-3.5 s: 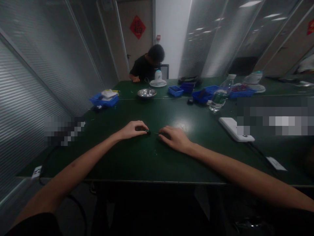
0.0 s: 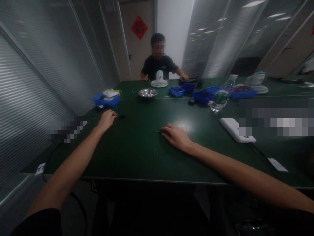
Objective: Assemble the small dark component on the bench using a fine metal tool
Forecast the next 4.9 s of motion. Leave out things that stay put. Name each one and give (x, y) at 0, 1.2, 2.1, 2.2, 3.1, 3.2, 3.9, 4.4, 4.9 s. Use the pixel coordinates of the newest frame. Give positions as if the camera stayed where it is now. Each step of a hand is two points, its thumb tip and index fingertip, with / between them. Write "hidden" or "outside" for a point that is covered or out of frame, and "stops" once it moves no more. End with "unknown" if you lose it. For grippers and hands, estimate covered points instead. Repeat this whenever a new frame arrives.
small black component: (122, 117) (123, 116) (123, 116) (123, 116) (123, 117) (123, 117) (139, 124) (151, 133) (150, 133)
left hand: (117, 116)/(118, 116) (121, 114)/(122, 114) (121, 115)/(122, 113) (121, 115)/(121, 113) (123, 117)/(122, 116) (122, 117)/(122, 116) (137, 125)/(139, 123) (149, 132)/(153, 132) (149, 132)/(153, 132)

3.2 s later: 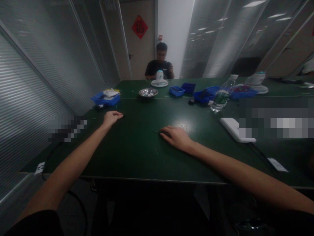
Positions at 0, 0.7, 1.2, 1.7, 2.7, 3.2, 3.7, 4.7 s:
small black component: (123, 117) (139, 124) (151, 132) (150, 132) (155, 135) (128, 117) (126, 116) (123, 115)
left hand: (122, 117)/(122, 115) (137, 124)/(139, 123) (149, 132)/(153, 131) (149, 132)/(153, 131) (151, 136)/(156, 134) (127, 119)/(129, 117) (140, 122)/(140, 119) (122, 114)/(122, 114)

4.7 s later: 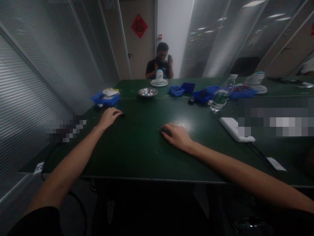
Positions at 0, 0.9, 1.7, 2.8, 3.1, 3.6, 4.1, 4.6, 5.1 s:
small black component: (122, 115) (143, 127) (150, 131) (151, 133) (153, 134) (153, 134) (155, 136) (147, 131) (146, 128)
fine metal tool with dark handle: (163, 130) (160, 131) (159, 132) (159, 134) (158, 134) (158, 133) (159, 134) (162, 131) (162, 132)
left hand: (122, 114)/(122, 114) (140, 126)/(142, 125) (149, 130)/(152, 131) (150, 131)/(153, 133) (151, 132)/(154, 134) (152, 133)/(156, 132) (154, 135)/(158, 133) (145, 134)/(149, 129) (143, 130)/(148, 127)
right hand: (164, 134)/(162, 129) (162, 136)/(161, 130) (162, 137)/(159, 131) (162, 138)/(159, 133) (161, 139)/(157, 133) (161, 139)/(157, 133) (161, 139)/(156, 133) (163, 135)/(161, 130) (163, 135)/(161, 130)

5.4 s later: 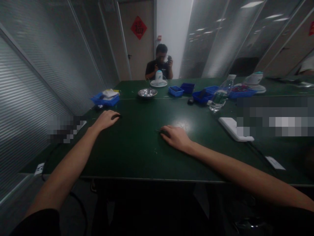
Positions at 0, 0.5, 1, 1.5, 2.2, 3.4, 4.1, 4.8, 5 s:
small black component: (118, 117) (117, 117) (117, 117) (117, 117) (117, 116) (150, 134) (149, 134) (152, 137) (153, 136)
left hand: (119, 118)/(121, 116) (113, 116)/(113, 115) (113, 117)/(113, 116) (115, 114)/(115, 112) (116, 116)/(117, 115) (149, 133)/(150, 133) (149, 131)/(151, 132) (150, 138)/(157, 127) (150, 139)/(154, 135)

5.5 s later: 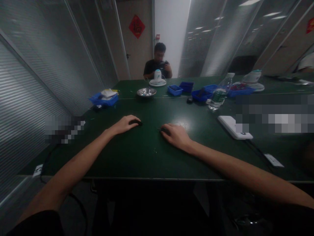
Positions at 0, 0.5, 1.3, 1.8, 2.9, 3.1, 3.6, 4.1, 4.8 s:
small black component: (140, 123) (116, 116) (116, 116) (116, 116) (116, 116) (117, 117) (122, 117) (150, 130) (154, 134)
left hand: (137, 125)/(141, 122) (110, 117)/(114, 112) (113, 114)/(113, 112) (115, 114)/(115, 112) (116, 117)/(115, 115) (116, 116)/(116, 115) (123, 118)/(124, 117) (149, 130)/(151, 128) (152, 135)/(155, 133)
right hand: (163, 133)/(162, 129) (163, 133)/(161, 129) (163, 134)/(161, 129) (163, 134)/(161, 130) (163, 134)/(161, 130) (163, 134)/(161, 130) (163, 134)/(161, 130) (161, 134)/(159, 130) (160, 138)/(156, 133)

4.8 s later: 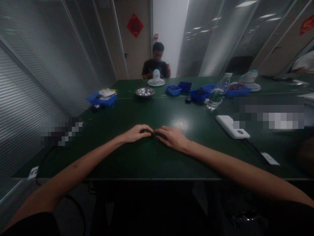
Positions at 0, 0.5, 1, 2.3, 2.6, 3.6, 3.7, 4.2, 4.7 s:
small black component: (153, 134) (149, 133) (121, 116) (115, 115) (115, 115) (114, 116) (115, 116) (114, 115) (147, 130)
left hand: (150, 135)/(154, 133) (147, 134)/(150, 132) (121, 118)/(122, 115) (114, 114)/(114, 114) (114, 115)/(114, 114) (115, 117)/(116, 116) (115, 116)/(116, 115) (114, 116)/(116, 115) (145, 130)/(147, 128)
right hand: (159, 138)/(155, 133) (161, 133)/(161, 128) (162, 133)/(161, 129) (161, 133)/(161, 130) (161, 134)/(160, 130) (161, 133)/(159, 130) (161, 133)/(159, 130) (161, 133)/(159, 130) (158, 134)/(155, 130)

